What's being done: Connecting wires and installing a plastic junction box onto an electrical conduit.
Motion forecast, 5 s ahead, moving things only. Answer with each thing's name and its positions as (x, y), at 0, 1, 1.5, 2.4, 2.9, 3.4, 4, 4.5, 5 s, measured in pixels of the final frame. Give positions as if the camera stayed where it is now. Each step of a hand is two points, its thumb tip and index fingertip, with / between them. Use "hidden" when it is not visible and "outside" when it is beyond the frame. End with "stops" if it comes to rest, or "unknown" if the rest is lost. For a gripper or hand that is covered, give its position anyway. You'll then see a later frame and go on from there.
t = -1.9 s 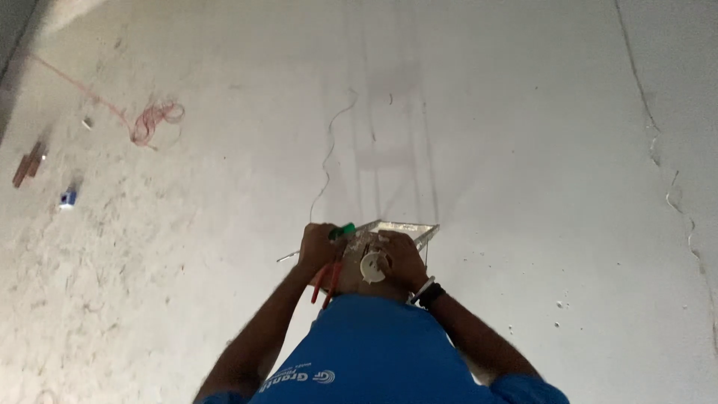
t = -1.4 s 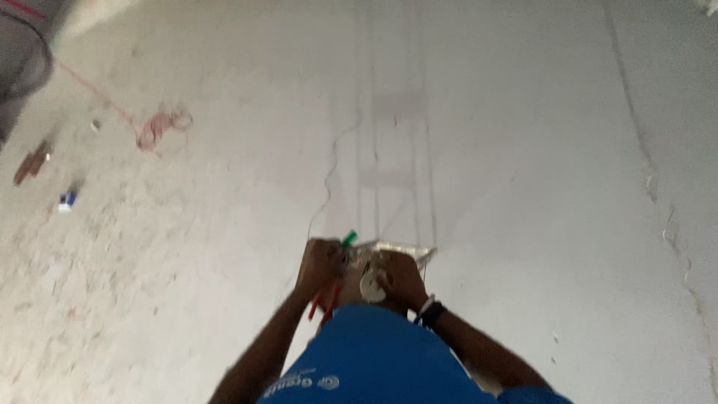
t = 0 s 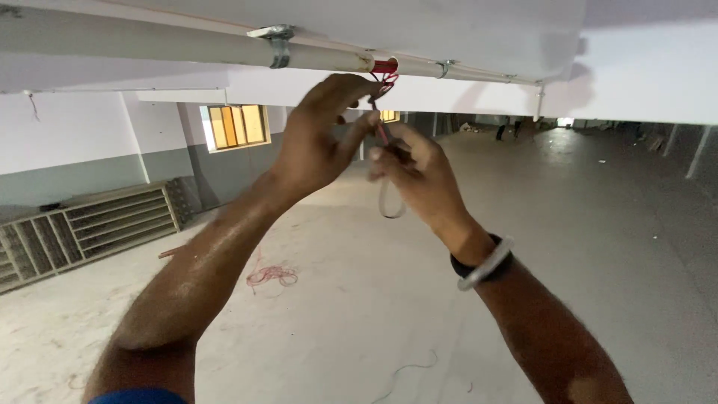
looped black wire: (387, 168) (365, 89) (363, 96) (349, 106) (358, 177) (360, 200) (365, 190) (352, 165) (373, 181)
red wire: (381, 129) (374, 88) (366, 96) (367, 105) (384, 175) (434, 190) (403, 138) (393, 135) (429, 173)
left hand: (372, 115)/(373, 86) (367, 111)/(366, 97) (337, 116)/(340, 114) (317, 118)/(336, 131) (316, 226)/(335, 224) (266, 194)/(280, 185) (383, 130)/(397, 122) (374, 137)/(387, 143) (382, 125)/(392, 138)
right hand: (374, 154)/(377, 133) (376, 100)/(380, 110) (392, 94)/(389, 95) (379, 96)/(381, 98) (379, 144)/(367, 132) (425, 180)/(416, 170) (428, 172)/(433, 140) (393, 154)/(394, 125) (438, 186)/(417, 188)

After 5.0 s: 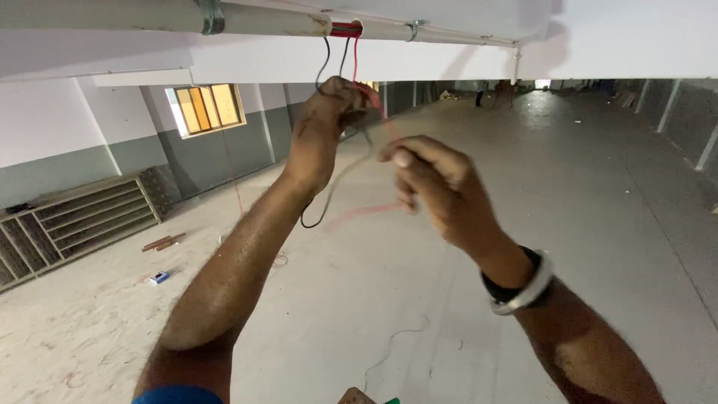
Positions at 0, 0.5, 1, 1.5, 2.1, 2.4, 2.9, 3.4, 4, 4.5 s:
looped black wire: (342, 151) (333, 162) (345, 198) (357, 216) (363, 225) (360, 230) (355, 255) (362, 260) (377, 264) (373, 267)
red wire: (390, 137) (421, 116) (402, 198) stops
left hand: (347, 89)/(360, 103) (330, 185)/(343, 208) (345, 253)/(358, 265) (359, 259)/(369, 273) (365, 267)/(377, 285) (364, 266)/(376, 282) (370, 272)/(381, 287) (371, 273)/(383, 291) (385, 277)/(391, 283) (376, 278)/(380, 279)
right hand: (409, 152)/(388, 157) (472, 184)/(462, 177) (392, 251)/(396, 235) (351, 297)/(357, 264) (352, 311)/(357, 302) (357, 310)/(358, 310) (360, 314)/(373, 301) (368, 319)/(376, 316) (403, 351)/(404, 342) outside

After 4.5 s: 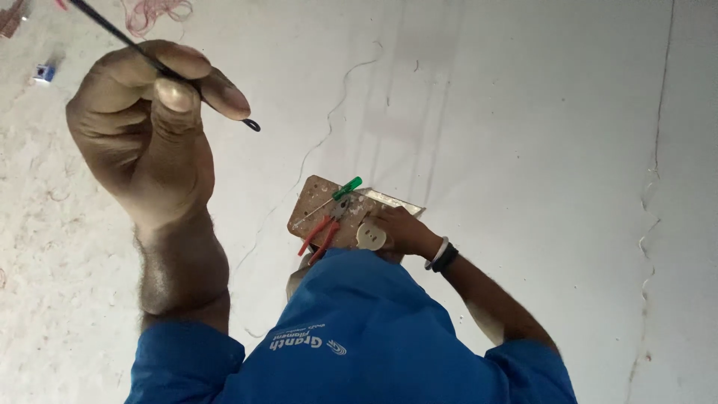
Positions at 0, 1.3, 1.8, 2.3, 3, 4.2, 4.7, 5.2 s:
round cream plastic junction box: (371, 235) (145, 111) outside outside hidden hidden hidden hidden
looped black wire: (151, 61) outside hidden hidden hidden hidden hidden hidden
left hand: (177, 91)/(197, 84) (69, 65)/(94, 51) outside (116, 137)/outside unknown
right hand: (370, 257)/(366, 220) (234, 169)/(141, 10) (166, 171)/outside (90, 98)/outside outside unknown

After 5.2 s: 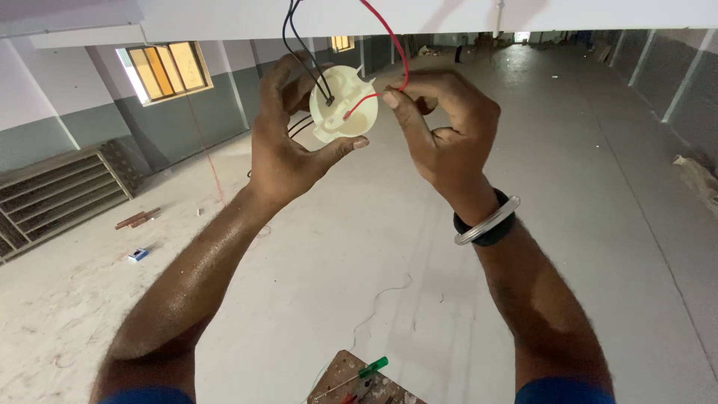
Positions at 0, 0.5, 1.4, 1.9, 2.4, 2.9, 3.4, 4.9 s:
round cream plastic junction box: (343, 104) (342, 92) (313, 48) (321, 63) (307, 62) (311, 69) (318, 77) (313, 48)
looped black wire: (317, 79) (320, 84) (295, 40) (297, 38) (212, 152) (208, 159) (211, 172) (204, 160)
red wire: (405, 70) (389, 76) (354, 134) (361, 113) (294, 46) (292, 32) (299, 50) (310, 29)
left hand: (362, 143)/(297, 59) (357, 116)/(313, 49) (335, 71)/(273, 6) (339, 66)/(305, 30) (339, 95)/(288, 20) (337, 111)/(290, 28) (339, 113)/(303, 41) (338, 88)/(281, 10)
right hand: (389, 94)/(399, 88) (388, 118)/(390, 102) (364, 193)/(363, 191) (379, 168)/(378, 159) (299, 28)/(309, 21) (306, 35)/(319, 11) (320, 41)/(327, 22) (321, 81)/(321, 4)

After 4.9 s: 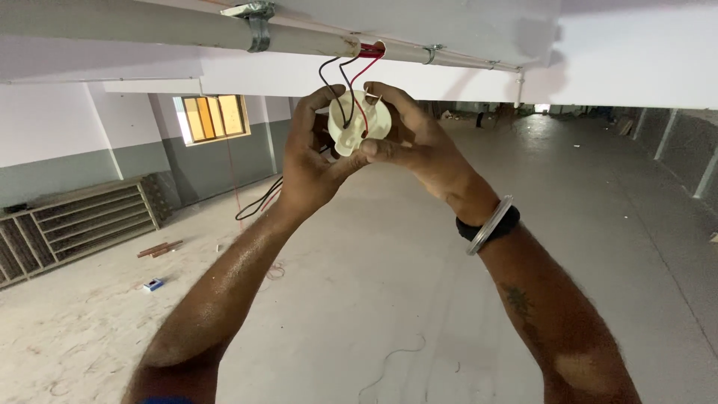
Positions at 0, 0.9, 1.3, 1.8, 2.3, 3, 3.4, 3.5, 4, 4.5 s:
round cream plastic junction box: (359, 121) (360, 85) (365, 75) (363, 64) (362, 67) (365, 56) (367, 57) (367, 57) (365, 63) (374, 59)
looped black wire: (261, 202) (323, 146) (363, 180) (376, 164) (380, 119) (388, 158) (363, 176) (369, 177) (365, 134) (350, 136)
red wire: (360, 110) (373, 64) (363, 188) (389, 151) (386, 126) (397, 163) (396, 172) (393, 171) (391, 166) (411, 171)
left hand: (376, 152)/(337, 92) (323, 150)/(329, 148) (351, 97)/(332, 46) (353, 85)/(344, 44) (347, 86)/(329, 63) (348, 76)/(321, 59) (356, 73)/(327, 59) (368, 73)/(340, 54) (353, 78)/(350, 68) (356, 75)/(340, 76)
right hand: (365, 148)/(368, 88) (345, 116)/(366, 64) (348, 94)/(370, 57) (401, 116)/(381, 115) (388, 144)/(388, 125) (375, 81)/(409, 42) (380, 75)/(412, 55) (381, 77)/(409, 61) (381, 82)/(409, 33) (384, 76)/(420, 40)

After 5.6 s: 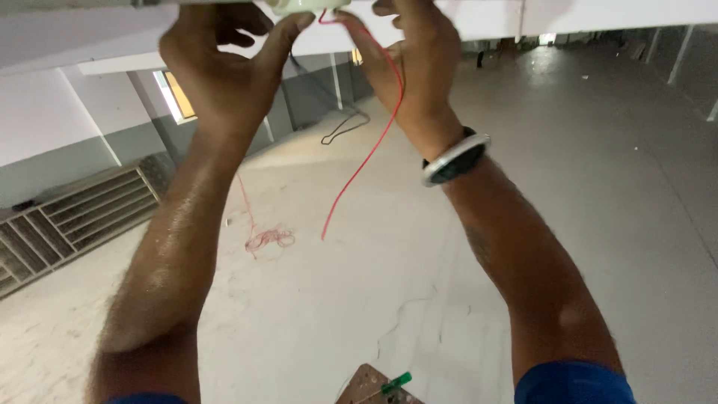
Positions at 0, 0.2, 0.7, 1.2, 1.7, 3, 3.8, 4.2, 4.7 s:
looped black wire: (341, 112) (313, 227) stops
red wire: (384, 135) (326, 258) stops
green-handled screwdriver: (384, 388) (384, 388) (384, 388) (384, 388) (384, 388) (375, 396) (407, 369) (398, 398) (401, 375)
small dark screw: hidden hidden hidden hidden hidden outside (335, 354) (358, 344) (372, 324)
left hand: (301, 17)/(257, 2) (253, 92)/(212, 77) outside outside outside outside (341, 365)/(343, 364) (362, 352)/(366, 351) (375, 337)/(379, 335)
right hand: (346, 15)/outside (416, 106)/(429, 91) outside outside outside (380, 400)/(379, 393) outside outside outside

